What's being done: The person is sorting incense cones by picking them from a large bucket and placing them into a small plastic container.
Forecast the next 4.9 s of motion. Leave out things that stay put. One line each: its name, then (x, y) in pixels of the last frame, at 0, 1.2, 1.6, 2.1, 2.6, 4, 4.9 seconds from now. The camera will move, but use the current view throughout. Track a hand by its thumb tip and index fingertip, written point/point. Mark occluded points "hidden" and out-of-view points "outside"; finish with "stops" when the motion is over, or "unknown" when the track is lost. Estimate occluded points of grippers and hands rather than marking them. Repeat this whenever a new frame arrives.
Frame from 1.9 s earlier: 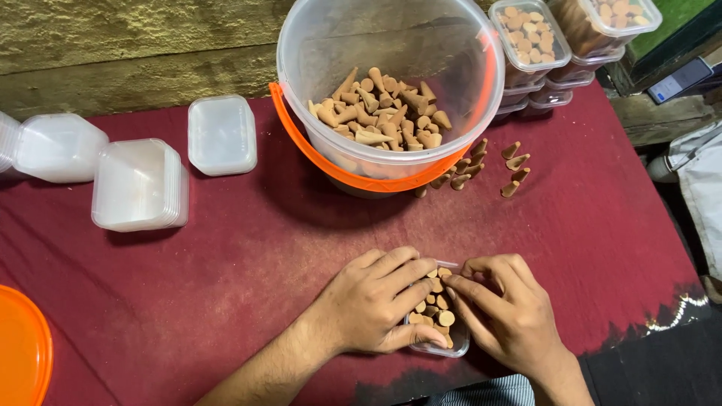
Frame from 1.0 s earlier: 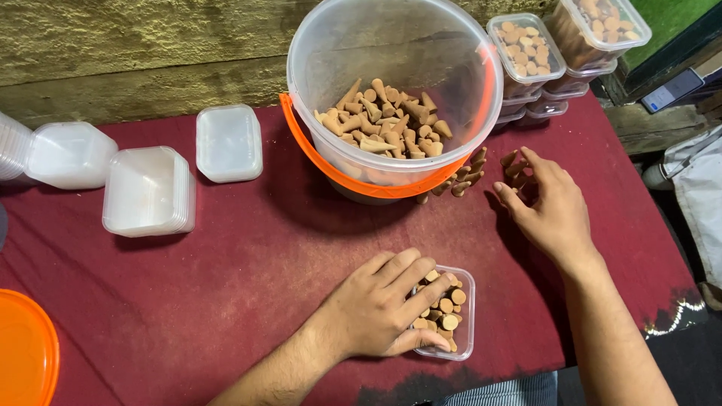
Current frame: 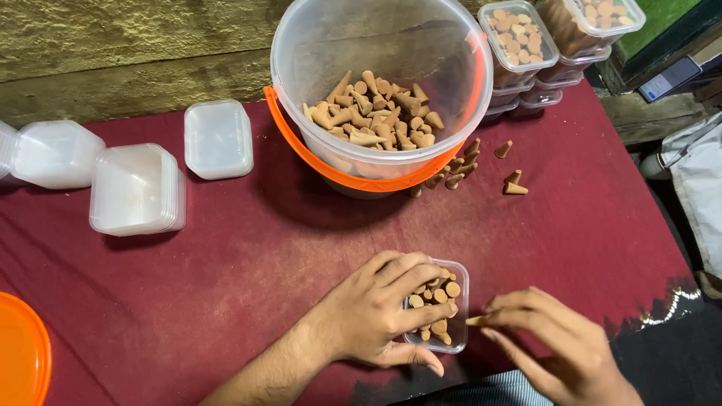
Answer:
small clear plastic container of incense cones: (435, 306) (438, 308) (436, 307) (437, 309) (437, 312) (437, 313) (457, 322)
tan incense cone: (476, 321) (456, 337) (449, 334) hidden hidden hidden hidden
brown incense cone: hidden hidden hidden hidden hidden (553, 277) (519, 294)
left hand: (447, 374)/(450, 310) (435, 320)/(458, 282) (439, 319)/(456, 289) (418, 297)/(448, 274) (420, 299)/(446, 268) (424, 336)/(452, 268) (457, 325)/(515, 286)
right hand: (489, 340)/(487, 320) (447, 350)/(466, 348) (446, 344)/(453, 338) (447, 331)/(448, 315) (498, 231)/(503, 203) (572, 292)/(564, 265) (525, 300)/(528, 284)

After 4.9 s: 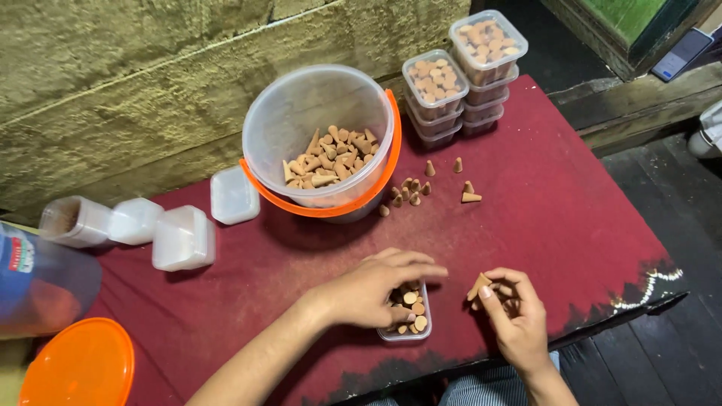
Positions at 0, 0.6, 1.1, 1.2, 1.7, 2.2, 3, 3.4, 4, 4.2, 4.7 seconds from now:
small clear plastic container of incense cones: (404, 309) (392, 298) (393, 309) (391, 308) (390, 305) (391, 304) (395, 305) stops
brown incense cone: (478, 286) (474, 293) (414, 289) (413, 289) (403, 286) (407, 289) hidden hidden hidden hidden hidden
left hand: (406, 312)/(449, 275) (401, 288)/(381, 277) (400, 294)/(375, 288) (398, 292)/(374, 287) (389, 292)/(371, 287) (391, 293)/(371, 286) stops
right hand: (483, 291)/(486, 277) (482, 299)/(487, 290) (412, 299)/(418, 292) (410, 299)/(416, 292) (404, 296)/(404, 289) (408, 303)/(406, 286) (421, 307)/(415, 286) (413, 300)/(406, 285) (470, 239)/(474, 213) (475, 204)/(482, 179) (464, 196)/(463, 190)

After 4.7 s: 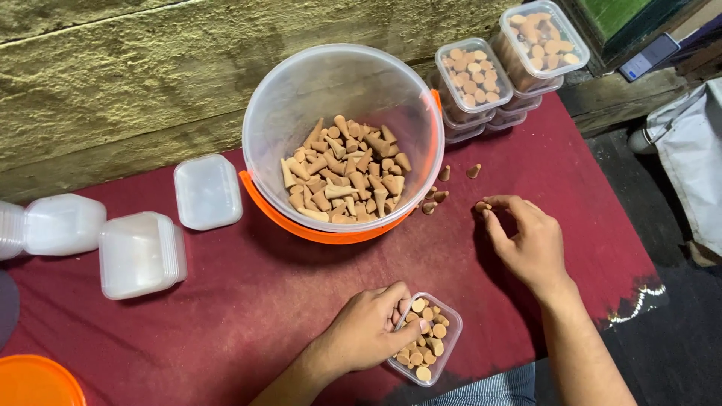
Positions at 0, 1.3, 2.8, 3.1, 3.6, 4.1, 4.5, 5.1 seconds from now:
long pale incense cone: hidden (448, 312) (442, 334) (432, 342) (428, 338) (431, 338) (481, 341) (493, 292)
orange-tan incense cone: (483, 208) (454, 210) stops
right hand: (487, 212)/(485, 205) (460, 333)/(441, 311) (428, 345)/(438, 321) (430, 356)/(441, 337) (433, 352)/(434, 339) (432, 354)/(439, 352) (498, 348)/(508, 339) (495, 311)/(510, 289)

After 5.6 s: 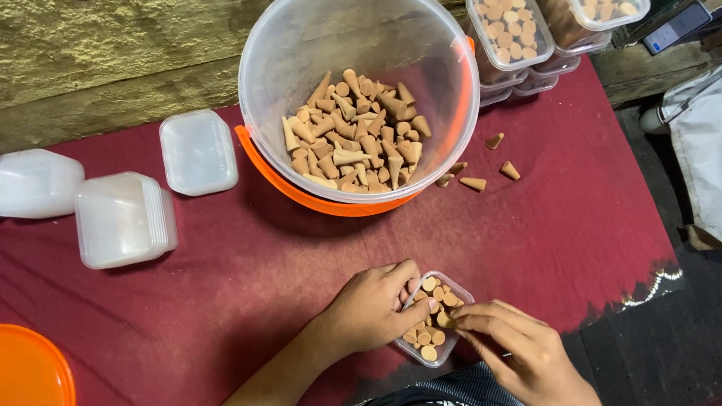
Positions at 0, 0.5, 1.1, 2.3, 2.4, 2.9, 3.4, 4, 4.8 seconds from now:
long pale incense cone: (444, 319) (499, 248) hidden hidden hidden (460, 173) stops
brown incense cone: hidden hidden hidden hidden hidden hidden (500, 259) (442, 319) (440, 326)
right hand: (463, 342)/(455, 325) (505, 263)/(517, 252) (464, 190)/(474, 159) (462, 189)/(469, 173) (466, 189)/(478, 167) (464, 172)/(463, 160) (518, 260)/(511, 247) (459, 346)/(450, 323) (443, 343)/(442, 330)

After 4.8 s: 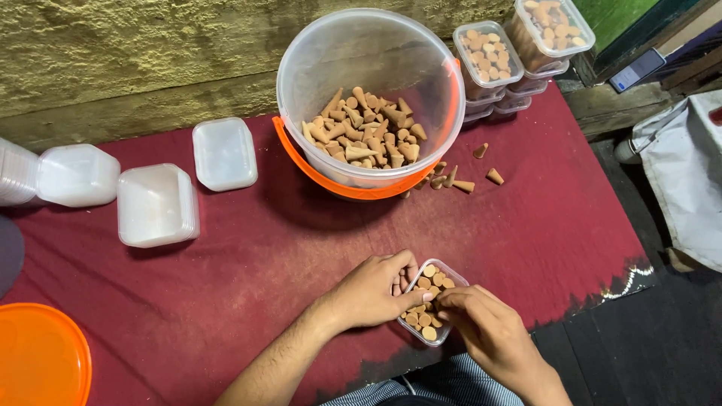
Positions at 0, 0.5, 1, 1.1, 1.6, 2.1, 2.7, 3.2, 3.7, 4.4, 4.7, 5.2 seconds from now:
tan incense cone: hidden hidden hidden hidden hidden hidden (491, 284) (463, 306) (457, 309) (451, 304) stops
left hand: (425, 296)/(409, 286) (431, 293)/(404, 289) (434, 290)/(405, 287) (434, 285)/(406, 286) (418, 266)/(402, 274) (404, 287)/(393, 291) (457, 298)/(437, 264) (443, 303)/(429, 269) (440, 303)/(427, 270) (440, 302)/(427, 268) (443, 311)/(427, 265) (429, 329)/(407, 285)
right hand: (441, 318)/(440, 305) (443, 316)/(448, 309) (453, 316)/(452, 303) (483, 298)/(478, 280) (466, 192)/(473, 159) (456, 187)/(451, 177) (497, 294)/(490, 268) (481, 327)/(474, 306) (469, 328)/(462, 314) (456, 315)/(455, 308) (455, 317)/(456, 311) (456, 317)/(460, 306)

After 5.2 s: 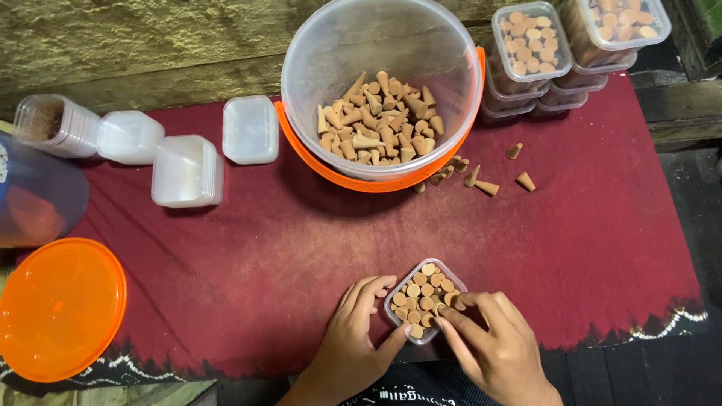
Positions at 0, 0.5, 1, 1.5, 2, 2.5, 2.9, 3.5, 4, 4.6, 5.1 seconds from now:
tan incense cone: (440, 309) (430, 320) (442, 313) (442, 313) (442, 313) (442, 313) hidden hidden hidden hidden hidden
brown incense cone: hidden hidden hidden hidden hidden (485, 285) (463, 288) (450, 304) (447, 302) (441, 302) (447, 300)
left hand: (407, 328)/(396, 280) (418, 328)/(408, 288) (436, 352)/(409, 279) (434, 347)/(415, 285) (435, 355)/(418, 289) (434, 348)/(434, 308) (430, 344)/(435, 309) (428, 337)/(435, 303) (438, 336)/(437, 301) (423, 338)/(427, 301) (440, 335)/(426, 300)
right hand: (440, 322)/(447, 311) (436, 322)/(450, 316) (473, 301)/(470, 290) (455, 203)/(455, 175) (454, 196)/(459, 189) (495, 277)/(497, 269) (470, 292)/(472, 292) (453, 322)/(453, 297) (450, 317)/(450, 305) (449, 318)/(443, 296) (441, 308)/(455, 296)

